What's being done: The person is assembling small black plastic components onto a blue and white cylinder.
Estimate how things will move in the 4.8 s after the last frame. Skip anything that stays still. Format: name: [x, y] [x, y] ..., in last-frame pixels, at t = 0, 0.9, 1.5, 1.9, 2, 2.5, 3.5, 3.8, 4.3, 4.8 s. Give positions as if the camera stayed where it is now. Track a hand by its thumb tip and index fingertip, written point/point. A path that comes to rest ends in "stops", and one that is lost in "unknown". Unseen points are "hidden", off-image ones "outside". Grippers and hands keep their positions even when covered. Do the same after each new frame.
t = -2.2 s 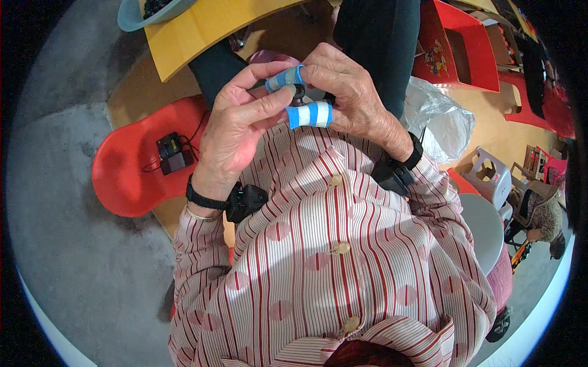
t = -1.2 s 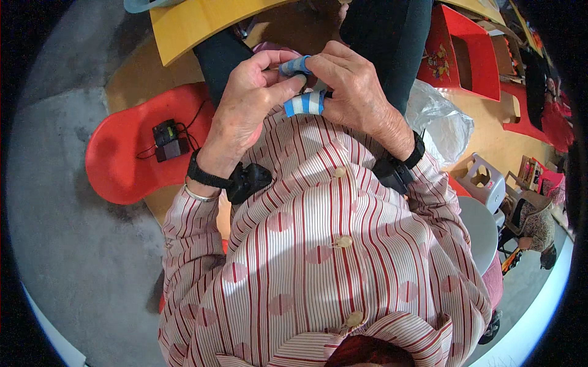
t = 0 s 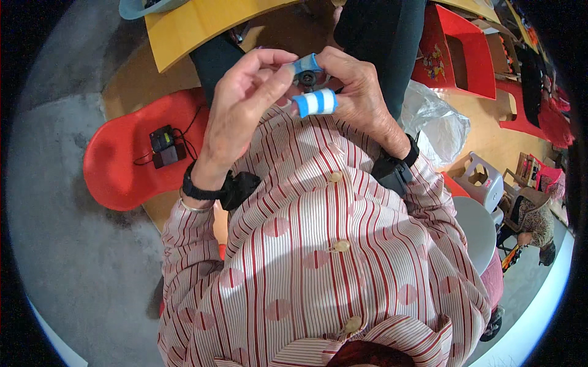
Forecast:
black plastic ring assembly: [308, 79] [319, 79] [319, 77] [316, 85] [315, 87] [310, 97] [301, 81] [303, 82] [303, 76] hidden
left hand: [292, 80]/[291, 61] [300, 85]/[318, 67] [303, 87]/[317, 65] [302, 85]/[317, 64] [303, 90]/[316, 69] [292, 99]/[311, 79] [288, 80]/[277, 49] [298, 88]/[290, 54] [301, 82]/[299, 54] [300, 91]/[303, 64]
right hand: [299, 106]/[303, 74] [343, 74]/[296, 71] [336, 75]/[295, 71] [337, 78]/[299, 66] [327, 90]/[297, 71] [289, 124]/[289, 79] [304, 88]/[298, 66] [308, 88]/[300, 71] [320, 82]/[305, 65] [316, 92]/[306, 74]

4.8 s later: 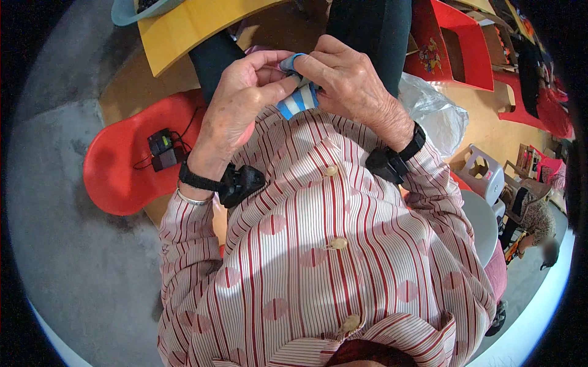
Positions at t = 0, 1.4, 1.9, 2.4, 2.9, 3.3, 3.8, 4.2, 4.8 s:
black plastic ring assembly: hidden [298, 75] [293, 78] [296, 77] [292, 78] [291, 77] [284, 81] [294, 78] hidden
left hand: [292, 84]/[294, 59] [305, 107]/[294, 42] [309, 111]/[301, 48] [313, 119]/[307, 49] [311, 105]/[304, 46] [310, 107]/[303, 49] [305, 105]/[296, 54] [295, 96]/[287, 43] [256, 86]/[260, 69]
right hand: [308, 85]/[297, 67] [303, 94]/[300, 67] [294, 99]/[291, 67] [297, 102]/[292, 66] [300, 95]/[295, 69] [295, 100]/[288, 65] [294, 96]/[282, 70] [294, 92]/[290, 65] [410, 12]/[419, 6]

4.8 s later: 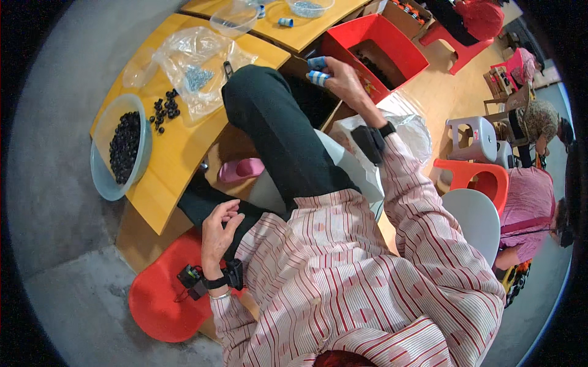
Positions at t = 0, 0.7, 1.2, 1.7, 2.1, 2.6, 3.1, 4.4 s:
left hand: [240, 217]/[236, 202] [239, 223]/[231, 212] [228, 229]/[225, 229] [238, 239]/[233, 237] [210, 201]/[208, 202] [183, 140]/[176, 137] [183, 117]/[179, 108] [186, 143]/[182, 140]
right hand: [312, 77]/[316, 62] [320, 147]/[312, 139] [320, 139]/[314, 128] [361, 160]/[296, 98] [316, 305]/[172, 257] [233, 218]/[221, 208] [220, 198]/[207, 188] [227, 70]/[221, 61]

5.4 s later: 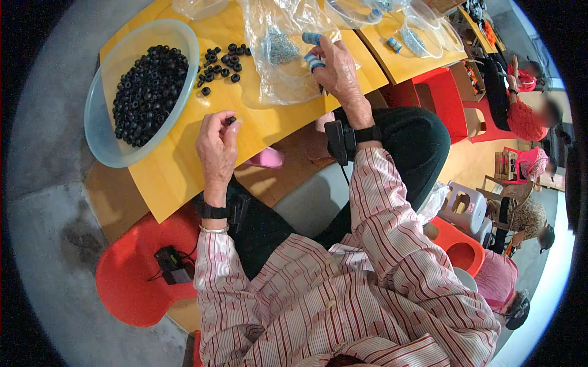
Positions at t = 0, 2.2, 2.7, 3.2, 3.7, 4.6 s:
round black plastic socket: [230, 120] [229, 116] [227, 132] [246, 174] [252, 200] [257, 201]
small metal insert: hidden hidden [306, 99] [276, 154] [279, 176] hidden
left hand: [236, 123]/[231, 117] [235, 119]/[229, 113] [234, 136]/[227, 126] [240, 186]/[244, 154] [252, 207]/[249, 179] [266, 208]/[259, 183]
right hand: [315, 58]/[315, 45] [314, 65]/[311, 49] [313, 99]/[305, 62] [285, 152]/[276, 113] [289, 173]/[277, 134] [275, 201]/[253, 173]

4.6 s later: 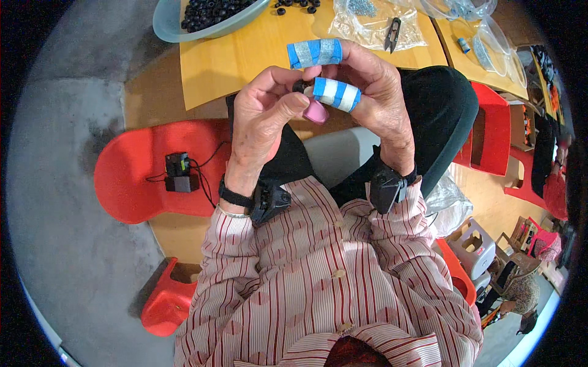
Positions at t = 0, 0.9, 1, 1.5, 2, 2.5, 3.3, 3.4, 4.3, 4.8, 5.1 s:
round black plastic socket: [300, 87] [279, 58] [280, 51] [277, 53] stops
left hand: [307, 96]/[308, 74] [286, 64]/[285, 53] [285, 58]/[283, 49] [282, 58]/[278, 50] [281, 61]/[276, 52] stops
right hand: [318, 94]/[307, 57] [349, 23]/[341, 5] [353, 13]/outside [317, 6]/outside [294, 42]/[279, 27] [322, 29]/[310, 12] [297, 31]/[287, 15] [305, 33]/[295, 17] [293, 29]/[288, 13] [326, 22]/[320, 9] [329, 21]/[323, 5]

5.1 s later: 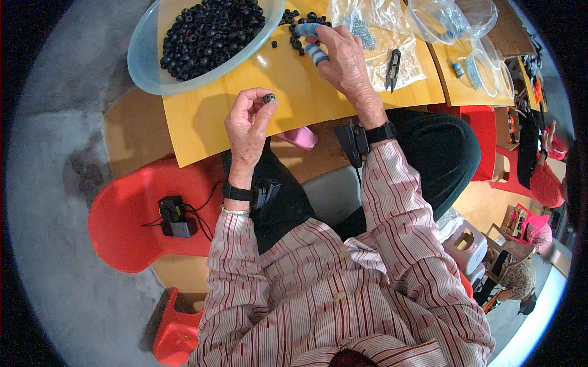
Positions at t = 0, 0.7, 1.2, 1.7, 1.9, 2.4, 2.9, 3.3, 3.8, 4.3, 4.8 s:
round black plastic socket: [268, 98] [267, 95] [259, 115] [257, 133] [268, 136] [304, 148] [318, 160] [334, 184] [349, 188] [348, 186] [342, 190]
small metal insert: [271, 96] [269, 93] hidden hidden hidden hidden hidden [335, 181] [350, 185] hidden hidden
small black plastic cap: hidden [291, 47] hidden hidden hidden [317, 164] [331, 180] [356, 182] [361, 181] [359, 182] [350, 187]
left hand: [274, 104]/[269, 94] [271, 101]/[267, 91] [264, 117]/[261, 106] [254, 136]/[254, 119] [254, 143]/[252, 125] [301, 157]/[299, 138] [317, 170]/[313, 146] [338, 195]/[335, 170] [351, 201]/[347, 180] [354, 198]/[348, 177] [350, 197]/[346, 179]
right hand: [319, 52]/[313, 34] [310, 63]/[300, 46] [282, 123]/[281, 102] [274, 155]/[271, 133] [278, 166]/[277, 146] [345, 171]/[342, 132] [340, 188]/[343, 145] [366, 185]/[367, 149] [371, 185]/[376, 145] [370, 184]/[369, 144] [360, 194]/[354, 162]

